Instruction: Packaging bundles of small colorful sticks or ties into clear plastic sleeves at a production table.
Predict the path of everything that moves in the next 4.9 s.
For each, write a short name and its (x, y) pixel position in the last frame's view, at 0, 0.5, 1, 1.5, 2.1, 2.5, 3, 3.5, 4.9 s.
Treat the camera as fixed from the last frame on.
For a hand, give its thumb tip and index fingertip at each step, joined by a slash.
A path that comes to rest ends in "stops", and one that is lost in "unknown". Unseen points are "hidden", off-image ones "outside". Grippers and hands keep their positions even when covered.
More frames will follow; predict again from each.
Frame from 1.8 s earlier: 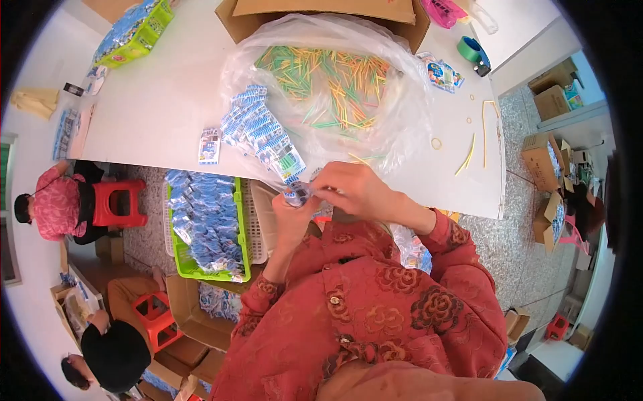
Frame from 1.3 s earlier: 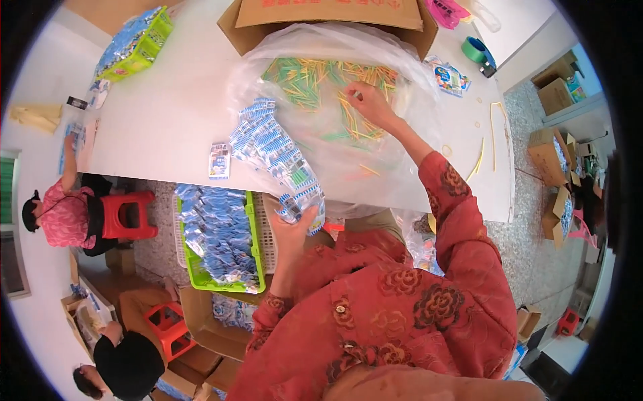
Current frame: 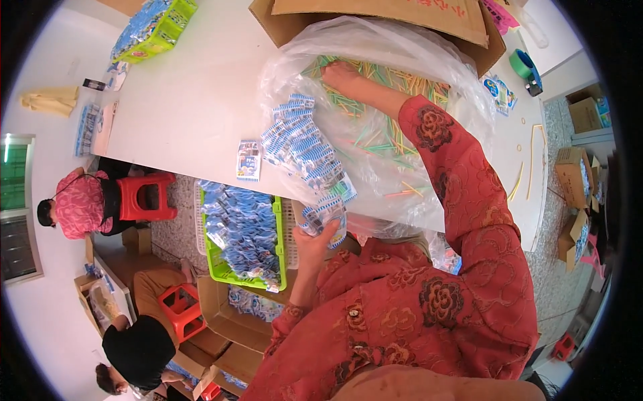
stack of blue-and-white plastic sleeves: (320, 218) (324, 218) (332, 207) (364, 183) (394, 168) (396, 165) (393, 164) (351, 173) (338, 224)
clear sleeve with blue-and-white print: hidden hidden hidden (391, 171) (412, 170) (418, 165) (418, 161) (406, 153) (337, 182)
bundle of green and yellow sticks: hidden hidden (368, 94) (436, 129) (436, 148) (422, 146) (417, 164) (410, 161) hidden
left hand: (337, 223)/(327, 209) (339, 223)/(333, 209) (352, 213)/(341, 194) (388, 189)/(380, 183) (416, 178)/(410, 173) (420, 177)/(416, 168) (422, 177)/(419, 161) (374, 177)/(371, 167) (356, 224)/(354, 217)
right hand: (329, 78)/(330, 76) (354, 68)/(354, 65) (365, 101)/(363, 95) (430, 152)/(427, 146) (438, 166)/(437, 157) (442, 157)/(433, 142) (447, 140)/(439, 125) (419, 150)/(417, 147) (351, 218)/(352, 209)

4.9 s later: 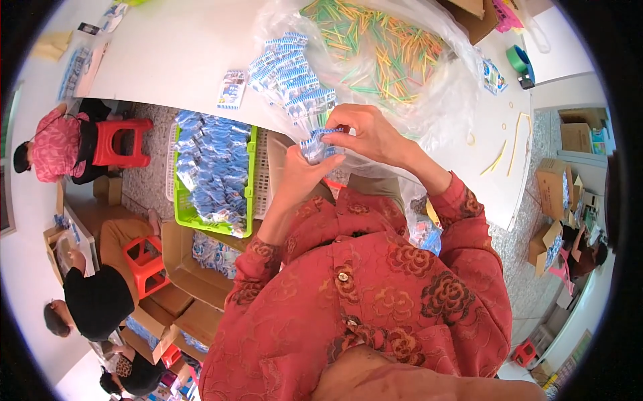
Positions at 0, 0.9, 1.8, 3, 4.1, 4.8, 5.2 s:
stack of blue-and-white plastic sleeves: (315, 148) (318, 143) (313, 141) (299, 139) (300, 140) (311, 141) (326, 121)
bundle of green and yellow sticks: hidden hidden hidden hidden hidden (351, 54) (383, 47)
left hand: (334, 153)/(332, 146) (342, 152)/(339, 140) (336, 147)/(331, 131) (320, 147)/(311, 134) (319, 149)/(309, 132) (331, 149)/(323, 134) (346, 132)/(341, 118)
right hand: (330, 141)/(332, 132) (346, 138)/(346, 127) (351, 91)/(349, 86) (342, 14)/(340, 6) (335, 10)/outside (348, 59)/(346, 50) (372, 57)/(371, 52)

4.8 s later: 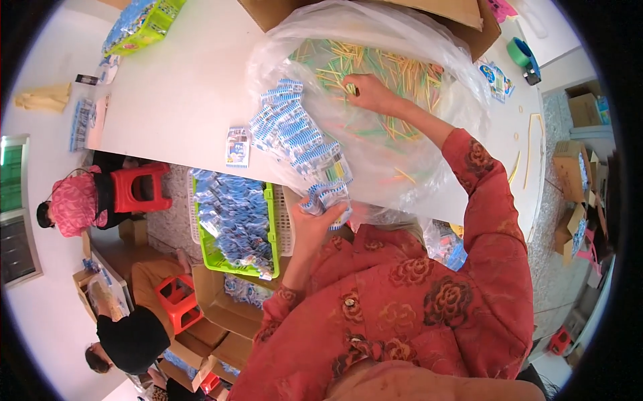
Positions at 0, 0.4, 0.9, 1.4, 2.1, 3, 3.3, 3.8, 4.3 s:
stack of blue-and-white plastic sleeves: (321, 198) (333, 180) (373, 176) (380, 175) (378, 173) (327, 183) (325, 182) (336, 176) (359, 178)
clear sleeve with blue-and-white print: hidden (354, 179) (393, 179) (398, 181) (398, 177) (351, 184) (349, 184) (361, 176) (382, 183)
bundle of green and yellow sticks: (351, 89) (382, 90) (426, 148) (426, 153) (418, 168) (352, 169) (351, 171) (363, 163) (383, 177)
small bunch of green sticks: hidden hidden hidden hidden hidden hidden hidden (384, 73) (393, 160)
left hand: (343, 205)/(333, 189) (355, 188)/(348, 174) (390, 181)/(384, 176) (394, 184)/(386, 179) (399, 183)/(394, 174) (354, 191)/(347, 173) (351, 192)/(344, 173) (362, 185)/(354, 166) (383, 189)/(378, 171)
right hand: (348, 96)/(345, 85) (371, 104)/(370, 97) (416, 156)/(413, 149) (419, 158)/(415, 152) (414, 180)/(407, 164) (347, 79)/(350, 74) (347, 74)/(348, 71) (382, 79)/(386, 83) (392, 175)/(390, 165)

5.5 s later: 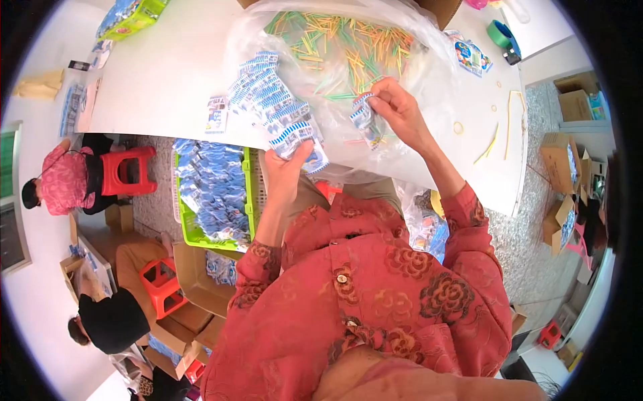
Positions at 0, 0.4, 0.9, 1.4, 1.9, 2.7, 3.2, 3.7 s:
stack of blue-and-white plastic sleeves: (296, 142) (294, 170) (309, 153) (303, 149) (319, 157) (323, 151) (318, 160) (307, 156)
clear sleeve with blue-and-white print: (367, 117) (298, 129) stops
bundle of green and yellow sticks: (372, 129) (305, 137) (302, 135) stops
left hand: (306, 143)/(304, 134) (305, 171)/(305, 164) (316, 156)/(313, 149) (314, 150)/(313, 146) (339, 162)/(338, 149) (336, 155)/(333, 149) (342, 169)/(337, 155) (328, 161)/(324, 147)
right hand: (371, 103)/(371, 100) (306, 118)/(306, 113) (324, 137)/(317, 131) (316, 137)/(316, 130) (340, 151)/(337, 140) (355, 158)/(349, 150) (350, 171)/(342, 161) (331, 167)/(329, 159)

